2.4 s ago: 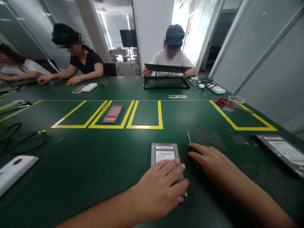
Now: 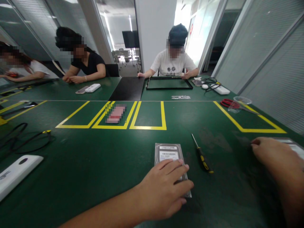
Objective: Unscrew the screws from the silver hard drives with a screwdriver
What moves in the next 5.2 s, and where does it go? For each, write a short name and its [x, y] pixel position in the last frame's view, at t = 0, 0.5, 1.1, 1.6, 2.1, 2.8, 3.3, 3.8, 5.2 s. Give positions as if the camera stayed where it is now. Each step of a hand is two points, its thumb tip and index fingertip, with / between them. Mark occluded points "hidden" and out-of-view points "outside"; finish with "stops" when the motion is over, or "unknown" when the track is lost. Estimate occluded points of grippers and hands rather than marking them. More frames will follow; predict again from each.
left hand: [187, 203]/[194, 185] [186, 203]/[194, 185] [186, 202]/[193, 184] [186, 203]/[194, 185] [186, 202]/[194, 184] [182, 184]/[182, 185] [181, 182]/[186, 177] [180, 180]/[185, 177] [173, 165]/[176, 165]
right hand: [254, 142]/[252, 143] [253, 143]/[254, 144] [252, 144]/[250, 141] [255, 145]/[252, 142] [254, 142]/[252, 140] [188, 170]/[187, 174] [183, 172]/[186, 174] [182, 176]/[186, 173] [177, 200]/[170, 164]

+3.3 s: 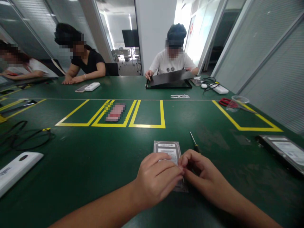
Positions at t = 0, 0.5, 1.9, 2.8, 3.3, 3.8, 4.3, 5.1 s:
left hand: [178, 177]/[183, 172] [177, 175]/[182, 172] [171, 161]/[173, 161] [173, 138]/[173, 141] [180, 138]/[180, 141] [178, 139]/[178, 142] [177, 140]/[177, 144] [179, 140]/[178, 137]
right hand: [180, 167]/[183, 169] [179, 171]/[183, 168] [174, 194]/[168, 160] stops

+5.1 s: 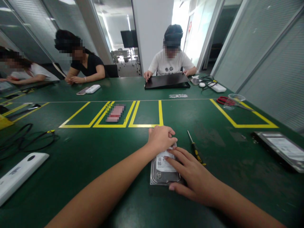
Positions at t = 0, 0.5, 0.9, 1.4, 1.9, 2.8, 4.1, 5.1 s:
black and yellow screwdriver: [196, 150] [196, 152] [195, 146] [196, 148] [195, 147] [195, 147] [201, 134] [188, 122]
left hand: [176, 138]/[175, 135] [182, 168]/[177, 161] [190, 182]/[184, 162] [188, 185]/[184, 163] [187, 186]/[185, 182] [189, 184]/[185, 182] [189, 190]/[186, 191] [192, 191]/[185, 191]
right hand: [172, 187]/[165, 159] [190, 154]/[190, 153] [195, 150]/[198, 148] [194, 151]/[204, 155] [195, 150]/[203, 155] [193, 151]/[201, 154] [202, 137]/[206, 138] [187, 115]/[187, 115]

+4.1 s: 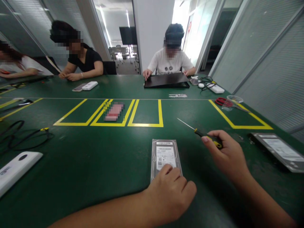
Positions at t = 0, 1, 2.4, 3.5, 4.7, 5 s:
black and yellow screwdriver: [201, 134] [190, 121] [189, 122] [187, 124] [183, 123] [183, 124]
left hand: [190, 190]/[187, 191] [193, 191]/[186, 191] [193, 190]/[185, 190] [194, 191]/[186, 190] [193, 192]/[186, 190] [191, 187]/[192, 183]
right hand: [203, 138]/[207, 138] [189, 115]/[188, 115] [187, 118]/[187, 118] [184, 124]/[194, 115] [183, 112]/[184, 115] [183, 113]/[185, 115]

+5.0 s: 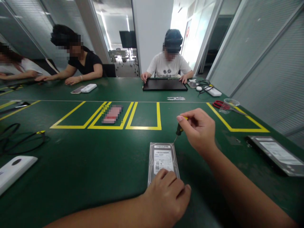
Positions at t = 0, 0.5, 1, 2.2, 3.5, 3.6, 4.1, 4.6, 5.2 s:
left hand: [188, 193]/[189, 188] [188, 195]/[188, 190] [187, 195]/[189, 190] [186, 196]/[189, 191] [186, 193]/[189, 187] [185, 192]/[187, 188] [184, 201]/[179, 201] [183, 197]/[180, 193] [181, 194]/[181, 189]
right hand: [180, 118]/[182, 120] [179, 121]/[180, 119] [179, 121]/[179, 118] [181, 121]/[176, 117] [183, 119]/[181, 116] [183, 119]/[181, 116] [183, 119]/[180, 116] [186, 119]/[183, 117] [186, 119]/[183, 116]

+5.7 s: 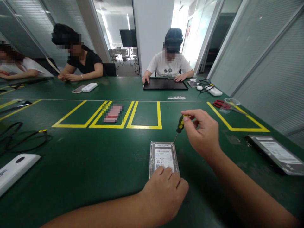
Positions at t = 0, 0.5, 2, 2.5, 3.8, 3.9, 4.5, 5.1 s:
right hand: [187, 118]/[182, 115] [183, 119]/[181, 116] [182, 119]/[182, 115] [183, 120]/[182, 116] [186, 118]/[179, 115] [185, 118]/[180, 115] [181, 119]/[181, 117] [180, 119]/[182, 117]

